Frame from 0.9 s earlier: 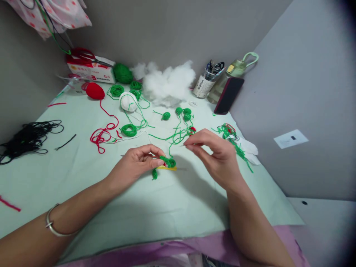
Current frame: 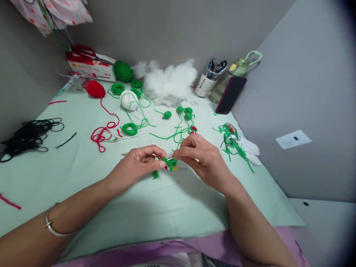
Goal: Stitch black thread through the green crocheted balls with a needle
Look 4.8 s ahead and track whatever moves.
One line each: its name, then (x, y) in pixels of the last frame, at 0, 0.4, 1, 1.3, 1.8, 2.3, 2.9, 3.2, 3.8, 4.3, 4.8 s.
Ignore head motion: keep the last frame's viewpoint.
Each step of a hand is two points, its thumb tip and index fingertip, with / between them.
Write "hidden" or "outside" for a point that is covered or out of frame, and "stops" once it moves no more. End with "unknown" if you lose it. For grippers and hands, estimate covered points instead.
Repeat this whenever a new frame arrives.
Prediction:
metal sewing needle: (171, 158) (173, 158) (171, 159) (171, 156) (213, 137) (279, 107) (175, 155) (175, 155) (174, 156) (169, 158) (170, 157)
left hand: (168, 163)/(167, 162) (168, 163)/(168, 162) (169, 165)/(168, 164) (169, 163)/(168, 163) (167, 162)/(163, 163) (167, 164)/(164, 164) (167, 160)/(167, 161) (166, 160)/(167, 162) (167, 161)/(166, 162) (167, 160)/(167, 162) (165, 159)/(159, 163)
right hand: (181, 153)/(174, 160) (182, 153)/(176, 158) (182, 154)/(175, 160) (177, 155)/(174, 155) (170, 163)/(160, 161) (268, 115)/(260, 125) (185, 151)/(178, 156) (185, 151)/(179, 157) (184, 152)/(178, 158) (175, 156)/(170, 159) (169, 162)/(158, 162)

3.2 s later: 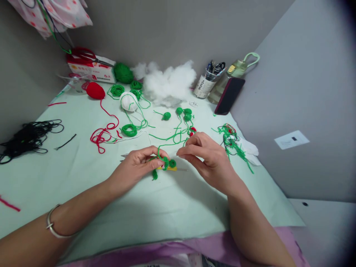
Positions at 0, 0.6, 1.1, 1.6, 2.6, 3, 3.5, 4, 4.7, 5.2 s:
green and red crocheted watermelon slice: (165, 163) (165, 163) (165, 164) (162, 168) (162, 159) (162, 160) (162, 160) (159, 167) (159, 159) (159, 153)
metal sewing needle: (174, 156) (173, 157) (169, 159) (169, 158) (171, 156) (170, 157) (167, 156) (190, 142) (229, 120) (173, 151)
left hand: (166, 161)/(166, 162) (167, 161)/(166, 163) (166, 161)/(166, 163) (165, 160)/(159, 164) (164, 153)/(166, 159) (164, 154)/(165, 159) (165, 155)/(165, 160) (163, 163)/(160, 163) (162, 151)/(161, 155) (164, 151)/(164, 153)
right hand: (185, 151)/(178, 158) (183, 153)/(177, 159) (174, 157)/(170, 160) (169, 163)/(158, 163) (180, 153)/(174, 158) (181, 153)/(174, 160) (170, 154)/(170, 158) (165, 163)/(160, 163) (240, 119)/(241, 121) (181, 151)/(176, 152)

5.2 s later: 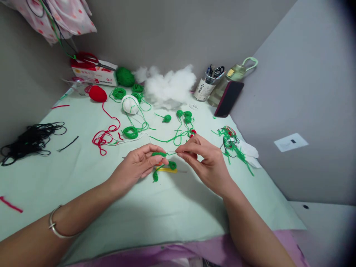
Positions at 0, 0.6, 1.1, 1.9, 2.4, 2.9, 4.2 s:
green and red crocheted watermelon slice: (159, 155) (157, 156) (158, 156) (157, 161) (167, 174) (162, 160) (140, 137)
metal sewing needle: (174, 153) (169, 158) (166, 158) (185, 144) (198, 133) hidden hidden
orange thread snips: (125, 159) (125, 159) (125, 159) (125, 159) (125, 159) (125, 159) (177, 147)
left hand: (165, 154)/(164, 155) (163, 159)/(163, 157) (163, 160)/(162, 156) (165, 165)/(162, 165) (173, 179)/(170, 179) (165, 161)/(164, 162) (146, 139)/(148, 138)
right hand: (181, 153)/(176, 154) (179, 158)/(174, 163) (168, 158)/(167, 161) (166, 162)/(162, 162) (207, 127)/(205, 134) (202, 129)/(205, 122) (185, 152)/(172, 143)

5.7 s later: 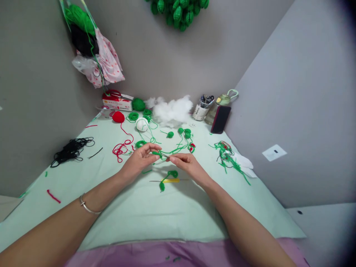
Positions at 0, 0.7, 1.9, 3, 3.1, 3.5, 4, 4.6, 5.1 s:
green and red crocheted watermelon slice: (157, 154) (160, 158) (161, 160) (147, 165) (146, 165) (145, 165) (144, 164) (142, 163) (140, 155)
metal sewing needle: hidden hidden hidden hidden hidden (151, 162) (150, 158) (149, 172) (136, 150)
orange thread snips: (169, 158) (168, 161) (185, 162) (181, 182) stops
strand of green yarn: hidden (176, 150) (174, 153) (159, 165) (160, 164) (162, 159) (176, 148) (179, 152) (205, 153)
left hand: (161, 156)/(161, 150) (164, 161)/(164, 154) (165, 165)/(164, 156) (152, 165)/(147, 168) (154, 173)/(151, 172) (150, 162)/(147, 166) (150, 159)/(146, 162) (147, 170)/(146, 174) (137, 149)/(134, 154)
right hand: (169, 159)/(167, 164) (169, 160)/(167, 167) (183, 148)/(183, 163) (174, 160)/(172, 164) (173, 161)/(171, 164) (177, 158)/(175, 160) (205, 136)/(206, 135) (213, 134)/(213, 134) (210, 135)/(208, 137)

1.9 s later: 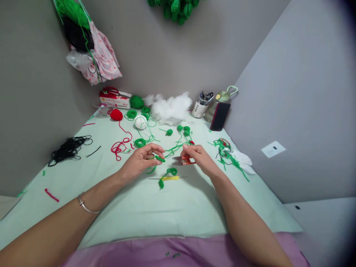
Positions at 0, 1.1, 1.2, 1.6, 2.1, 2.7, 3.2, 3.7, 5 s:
green and red crocheted watermelon slice: (159, 158) (145, 163) (144, 163) (143, 163) (142, 162) (140, 161) (138, 153) stops
green and red crocheted watermelon slice: (190, 146) (190, 146) (190, 146) (190, 146) (190, 146) (190, 146) (190, 146) (191, 145) (163, 158)
metal sewing needle: hidden hidden hidden (149, 159) (148, 156) (148, 170) (134, 148) (140, 144) hidden
orange thread snips: (184, 159) (180, 179) stops
strand of green yarn: (172, 151) (158, 162) (159, 162) (161, 157) (175, 146) (178, 150) (204, 150) hidden hidden
left hand: (163, 162)/(163, 153) (151, 163)/(145, 166) (153, 170)/(150, 170) (149, 160)/(145, 164) (148, 157)/(145, 160) (146, 168)/(145, 172) (135, 147)/(132, 152) (141, 144)/(143, 144) (163, 161)/(161, 158)
right hand: (182, 146)/(182, 160) (173, 158)/(172, 161) (172, 159)/(170, 161) (176, 156)/(174, 157) (204, 133)/(205, 132) (212, 131)/(213, 131) (209, 132)/(207, 134) (192, 146)/(190, 146) (165, 163)/(166, 158)

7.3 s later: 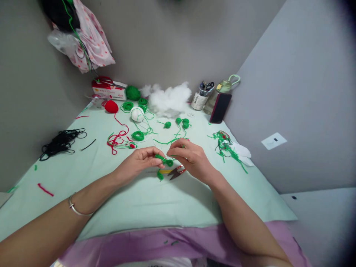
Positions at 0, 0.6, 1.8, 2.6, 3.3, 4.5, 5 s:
green and red crocheted watermelon slice: (160, 158) (159, 158) (158, 155) (150, 148) (149, 147) (156, 154) (159, 153)
metal sewing needle: (166, 156) (165, 157) hidden hidden (235, 111) hidden hidden
left hand: (163, 160)/(164, 159) (162, 160)/(163, 159) (161, 155)/(160, 156) (153, 150)/(150, 148) (152, 149)/(149, 148) (160, 159)/(157, 153) (158, 157)/(156, 158)
right hand: (175, 152)/(168, 157) (171, 155)/(164, 157) (164, 158)/(156, 153) (209, 132)/(208, 136) (234, 119)/(234, 122) (164, 158)/(158, 156) (161, 159)/(165, 156)

